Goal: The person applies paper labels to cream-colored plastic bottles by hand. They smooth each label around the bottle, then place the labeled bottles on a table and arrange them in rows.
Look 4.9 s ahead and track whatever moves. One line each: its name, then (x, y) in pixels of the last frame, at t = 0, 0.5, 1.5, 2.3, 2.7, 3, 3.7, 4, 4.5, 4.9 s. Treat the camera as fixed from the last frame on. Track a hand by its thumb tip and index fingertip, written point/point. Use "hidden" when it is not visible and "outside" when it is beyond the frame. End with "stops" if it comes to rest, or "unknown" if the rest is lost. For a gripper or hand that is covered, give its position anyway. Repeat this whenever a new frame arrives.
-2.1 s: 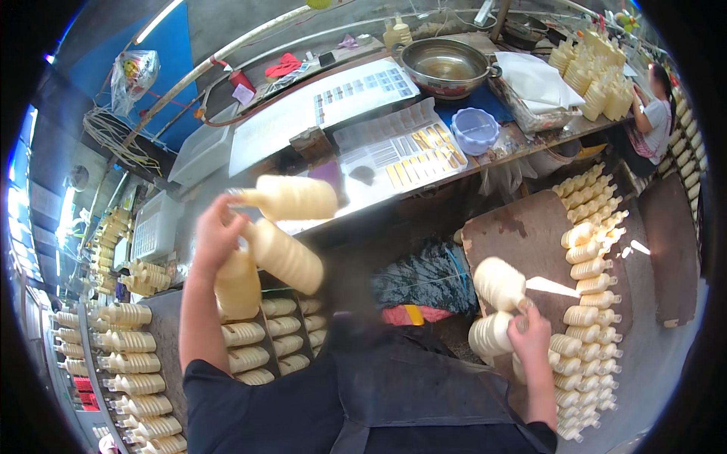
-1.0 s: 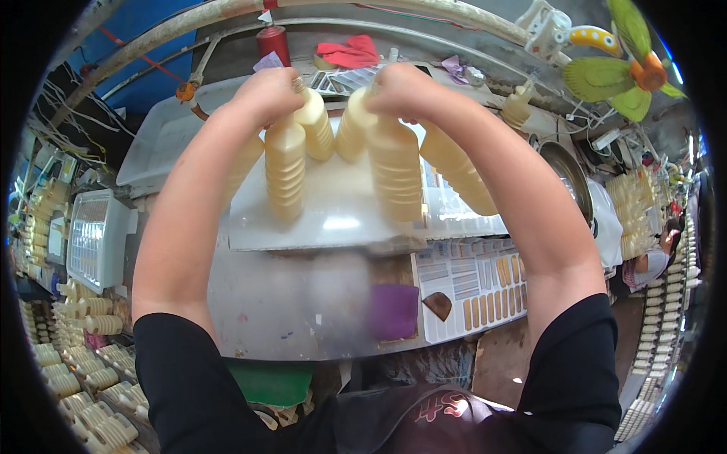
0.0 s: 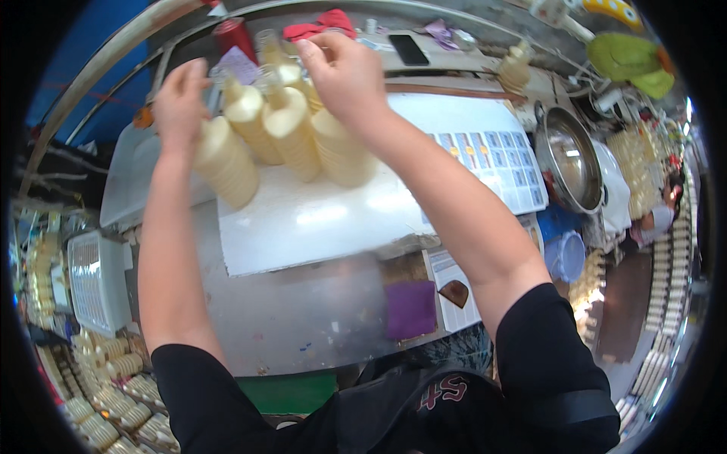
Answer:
bunch of cream plastic bottles: (244, 136) (227, 125) stops
bunch of cream plastic bottles: (320, 131) (310, 101) stops
bunch of cream plastic bottles: hidden hidden (562, 407) (544, 401) (547, 400) (539, 398) (542, 404) (534, 400) (317, 411) (239, 283)
bunch of cream plastic bottles: hidden hidden (533, 421) (528, 429) (528, 434) (527, 429) (522, 432) (535, 413) (535, 353) (402, 235)
left hand: (200, 64)/(201, 64) (147, 86)/(157, 85) (545, 402)/(564, 400) (548, 401)/(551, 396) (543, 409)/(549, 408) (540, 409)/(543, 407) (542, 412)/(547, 407) (523, 404)/(531, 395) (257, 298)/(234, 271) (222, 194)/(216, 180)
right hand: (296, 46)/(308, 54) (311, 91)/(350, 56) (529, 440)/(525, 451) (541, 423)/(540, 426) (535, 429)/(539, 428) (538, 421)/(543, 418) (527, 432)/(534, 428) (540, 415)/(547, 407) (543, 345)/(552, 314) (343, 186)/(355, 174)

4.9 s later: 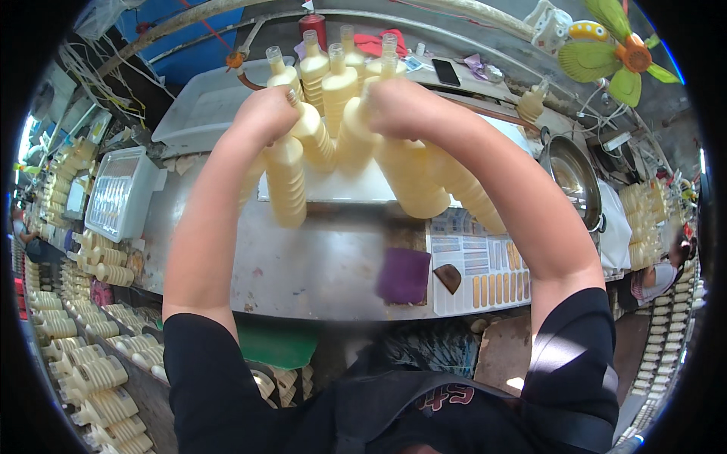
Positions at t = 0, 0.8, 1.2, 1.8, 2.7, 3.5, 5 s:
bunch of cream plastic bottles: (284, 165) (294, 144) (289, 128) (294, 120) stops
bunch of cream plastic bottles: (411, 170) (371, 154) (370, 138) (370, 115) stops
bunch of cream plastic bottles: hidden hidden hidden hidden (549, 427) (535, 431) (517, 408)
bunch of cream plastic bottles: hidden hidden hidden hidden outside (510, 452) (498, 452)
left hand: (290, 114)/(286, 107) (298, 81)/(283, 69) (250, 62)/(247, 59) (241, 80)/(230, 73) (547, 417)/(567, 414) (536, 432)/(541, 426) (510, 414)/(516, 409)
right hand: (378, 119)/(387, 118) (343, 106)/(351, 82) (404, 63)/(404, 65) (424, 139)/(450, 117) outside (532, 447)/(532, 449) (512, 453)/(517, 453)

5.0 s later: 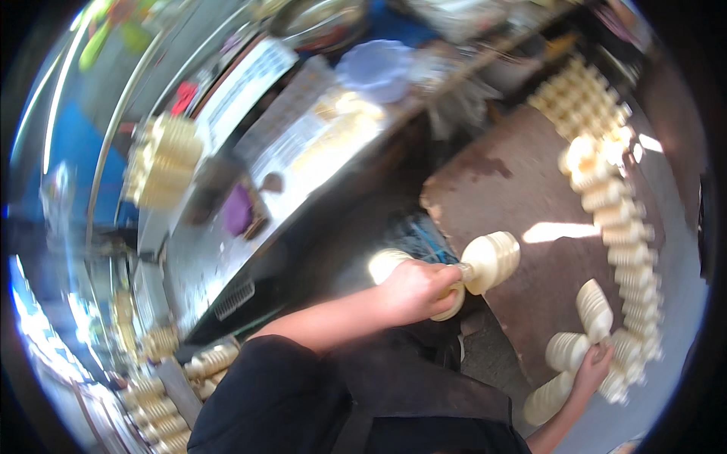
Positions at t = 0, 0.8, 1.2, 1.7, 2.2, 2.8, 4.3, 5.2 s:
bunch of cream plastic bottles: (445, 278) (165, 252) (167, 236) (166, 263) (180, 246) (183, 232) stops
bunch of cream plastic bottles: (570, 352) (187, 181) (184, 186) (179, 203) (194, 245) (172, 245) (186, 238) (186, 238)
left hand: (449, 294)/(452, 280) (134, 235)/(133, 231) (132, 217)/(134, 213) (128, 241)/(129, 238) (148, 227)/(148, 229) (143, 228)/(146, 229) (367, 257)/(363, 241) (584, 364)/(609, 337)
right hand: (596, 346)/(607, 340) (147, 184)/(146, 172) (140, 194)/(143, 187) (138, 208)/(141, 204) (158, 245)/(157, 240) (155, 246)/(154, 237) (479, 453)/outside (619, 392)/(623, 399)

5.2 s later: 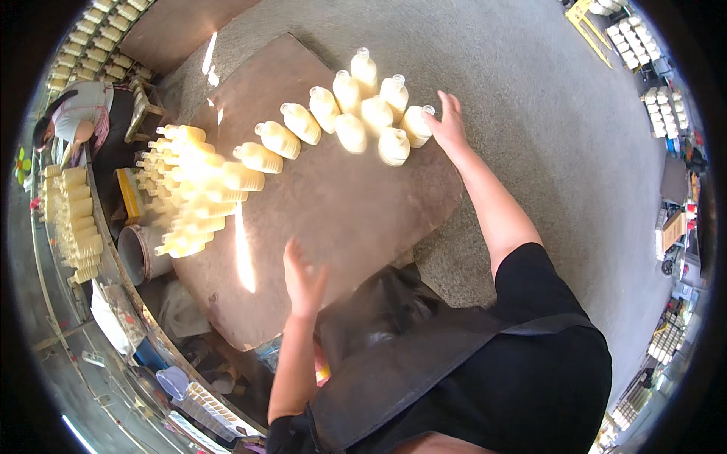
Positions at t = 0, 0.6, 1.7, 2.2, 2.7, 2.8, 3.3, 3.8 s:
bunch of cream plastic bottles: (354, 119) (357, 121) (344, 126) (346, 150) (328, 306) (321, 335) (355, 412) outside
bunch of cream plastic bottles: (403, 127) (415, 144) (418, 128) (413, 144) (423, 212) (419, 229) (343, 320) (281, 385)
left hand: (326, 264)/(292, 239) (362, 107)/(351, 91) (350, 88)/(339, 78) (361, 133)/(349, 123) (325, 306)/(312, 301) (318, 342)/(303, 339) (345, 443)/(340, 445) outside
right hand: (423, 115)/(439, 95) (425, 123)/(428, 111) (399, 93)/(400, 79) (400, 110)/(406, 99) (417, 192)/(417, 175) (414, 214)/(411, 197) (357, 312)/(339, 298) (278, 381)/(265, 374)

